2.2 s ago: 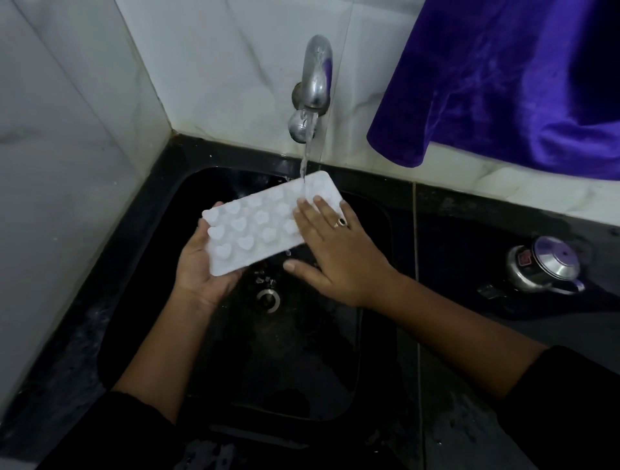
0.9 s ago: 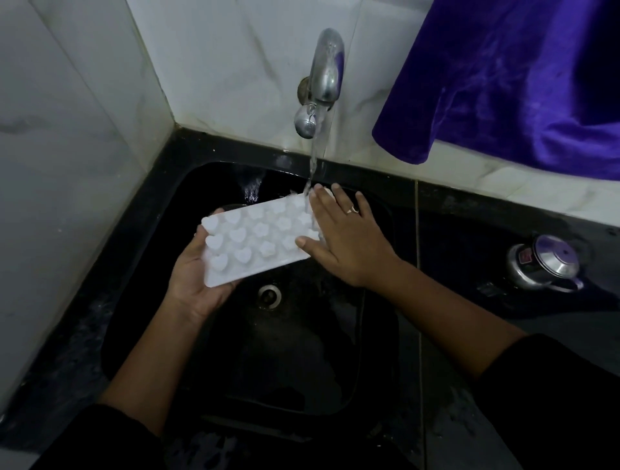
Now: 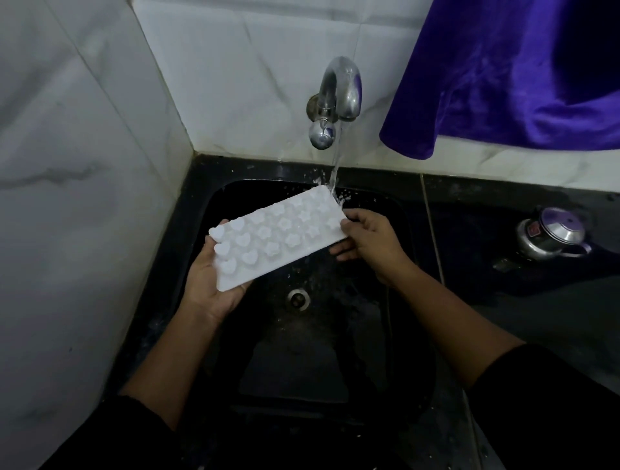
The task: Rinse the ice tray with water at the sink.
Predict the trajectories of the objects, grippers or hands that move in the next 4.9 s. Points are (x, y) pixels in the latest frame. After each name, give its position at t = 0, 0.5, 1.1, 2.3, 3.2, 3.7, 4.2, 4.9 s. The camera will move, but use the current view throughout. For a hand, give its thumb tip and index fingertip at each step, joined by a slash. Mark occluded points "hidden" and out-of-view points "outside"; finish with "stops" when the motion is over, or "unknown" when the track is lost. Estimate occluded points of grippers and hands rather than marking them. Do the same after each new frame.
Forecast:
white plastic ice tray: (279, 236) (268, 236) (282, 244) (310, 242) (298, 249) (310, 257) (328, 237) (347, 239)
left hand: (217, 231)/(233, 222) (209, 225)/(233, 218) (225, 228)/(246, 222) (294, 227)/(297, 222) (287, 234)/(290, 224) (299, 238)/(301, 229) (309, 230)/(314, 224) (321, 230)/(330, 225)
right hand: (344, 221)/(335, 218) (325, 208)/(322, 225) (330, 196)/(325, 217) (331, 231)/(323, 243) (323, 224)/(317, 235) (330, 227)/(322, 230) (344, 230)/(342, 244) (364, 231)/(357, 243)

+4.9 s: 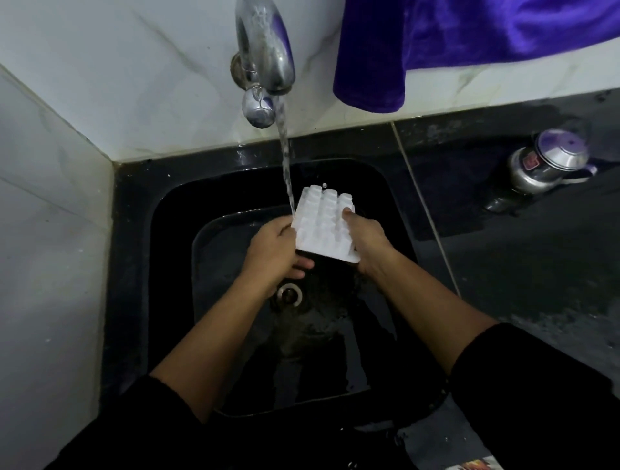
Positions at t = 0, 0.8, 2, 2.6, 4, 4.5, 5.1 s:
white plastic ice tray: (325, 225) (319, 242) (282, 231) (276, 216) (277, 220) (322, 205) (267, 218)
left hand: (292, 226)/(302, 216) (284, 208)/(297, 216) (220, 206)/(221, 216) (230, 252)/(238, 240) (223, 260)/(223, 236) (244, 231)/(240, 204) (177, 241)/(201, 249)
right hand: (343, 210)/(337, 223) (340, 222)/(332, 229) (340, 200)/(326, 217) (329, 174)/(315, 179) (349, 196)/(328, 189) (402, 194)/(394, 176) (325, 174)/(332, 193)

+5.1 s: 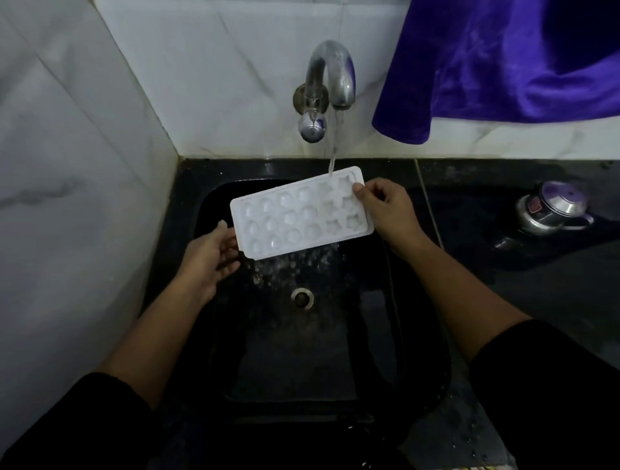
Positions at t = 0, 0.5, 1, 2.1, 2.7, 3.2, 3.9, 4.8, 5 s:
white plastic ice tray: (302, 214) (270, 216) (333, 205) (293, 207) (372, 191) (320, 230) (274, 236) (294, 235) (296, 231)
left hand: (225, 221)/(242, 232) (195, 219)/(213, 215) (269, 238)/(282, 236) (234, 223)/(235, 209) (316, 218)/(318, 213) (259, 228)/(275, 225) (206, 231)/(227, 227) (227, 232)/(255, 226) (226, 228)/(247, 223)
right hand: (357, 185)/(359, 202) (335, 207)/(328, 214) (384, 172)/(378, 172) (362, 196)/(351, 189) (434, 178)/(425, 166) (386, 222)/(375, 215) (311, 115)/(308, 136) (349, 195)/(338, 215) (361, 177)/(340, 200)

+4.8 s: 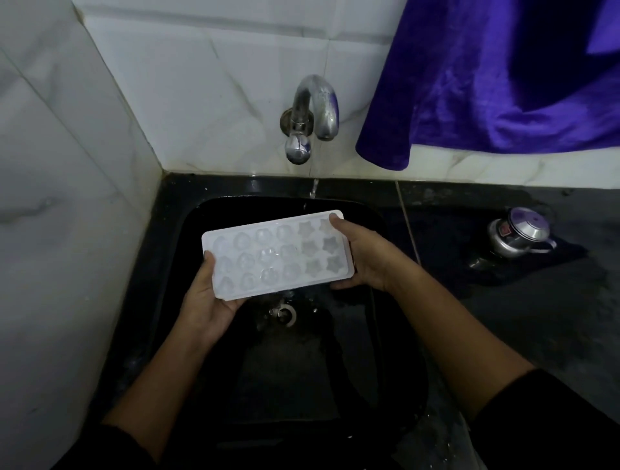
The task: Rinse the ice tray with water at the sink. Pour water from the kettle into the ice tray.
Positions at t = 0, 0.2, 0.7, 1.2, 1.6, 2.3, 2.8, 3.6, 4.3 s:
white plastic ice tray: (278, 255) (280, 251) (275, 249) (275, 290) (286, 253) (278, 255) (283, 272) (279, 263) (308, 329)
left hand: (211, 251)/(239, 244) (210, 247)/(231, 242) (171, 214)/(220, 228) (211, 285)/(215, 283) (200, 246)/(208, 232) (206, 266)/(214, 255) (222, 264)/(229, 267) (198, 264)/(204, 251) (224, 308)/(264, 322)
right hand: (332, 217)/(322, 236) (344, 201)/(323, 222) (339, 205)/(324, 220) (323, 260)/(318, 274) (359, 235)/(350, 228) (341, 257)/(333, 252) (335, 255)/(329, 265) (348, 243)/(341, 239) (379, 320)/(372, 330)

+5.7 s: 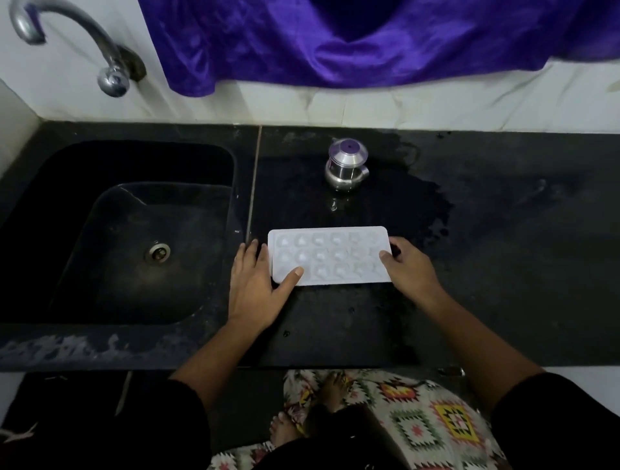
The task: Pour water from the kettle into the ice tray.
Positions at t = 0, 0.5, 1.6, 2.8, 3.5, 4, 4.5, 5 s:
small steel kettle with lid: (346, 165) (346, 165) (346, 165) (428, 224) (432, 231) (435, 223) (436, 215) (420, 215)
left hand: (298, 267)/(264, 246) (305, 278)/(266, 244) (307, 280)/(270, 245) (309, 282)/(272, 245) stops
right hand: (383, 250)/(385, 240) (369, 213)/(375, 208) (364, 165)/(365, 174) (457, 217)/(476, 234) (444, 203)/(465, 232) (439, 198)/(463, 221) (462, 189)/(461, 204) (426, 187)/(447, 211)

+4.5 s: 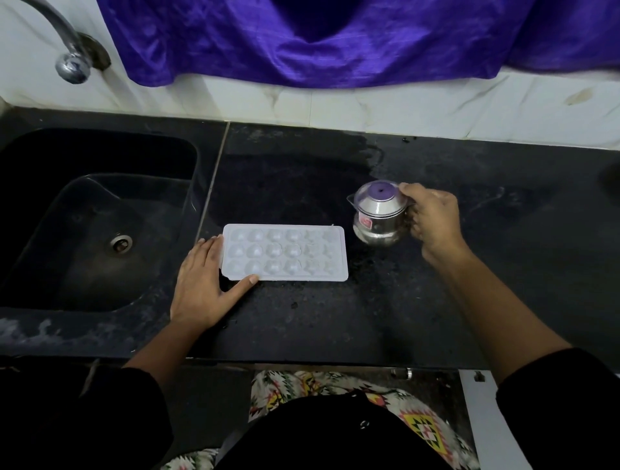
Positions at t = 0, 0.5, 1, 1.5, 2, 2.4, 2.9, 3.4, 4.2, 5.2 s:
small steel kettle with lid: (380, 212) (364, 212) (359, 211) (353, 183) (323, 205) (326, 196) (312, 189) (316, 188) (288, 194) (267, 192)
right hand: (400, 186)/(399, 201) (365, 182)/(386, 207) (357, 183)/(376, 204) (373, 156)/(377, 175) (313, 173)/(340, 196) (321, 159)/(342, 183) (309, 156)/(329, 182) (325, 154)/(344, 173) (272, 165)/(301, 183) (251, 163)/(279, 178)

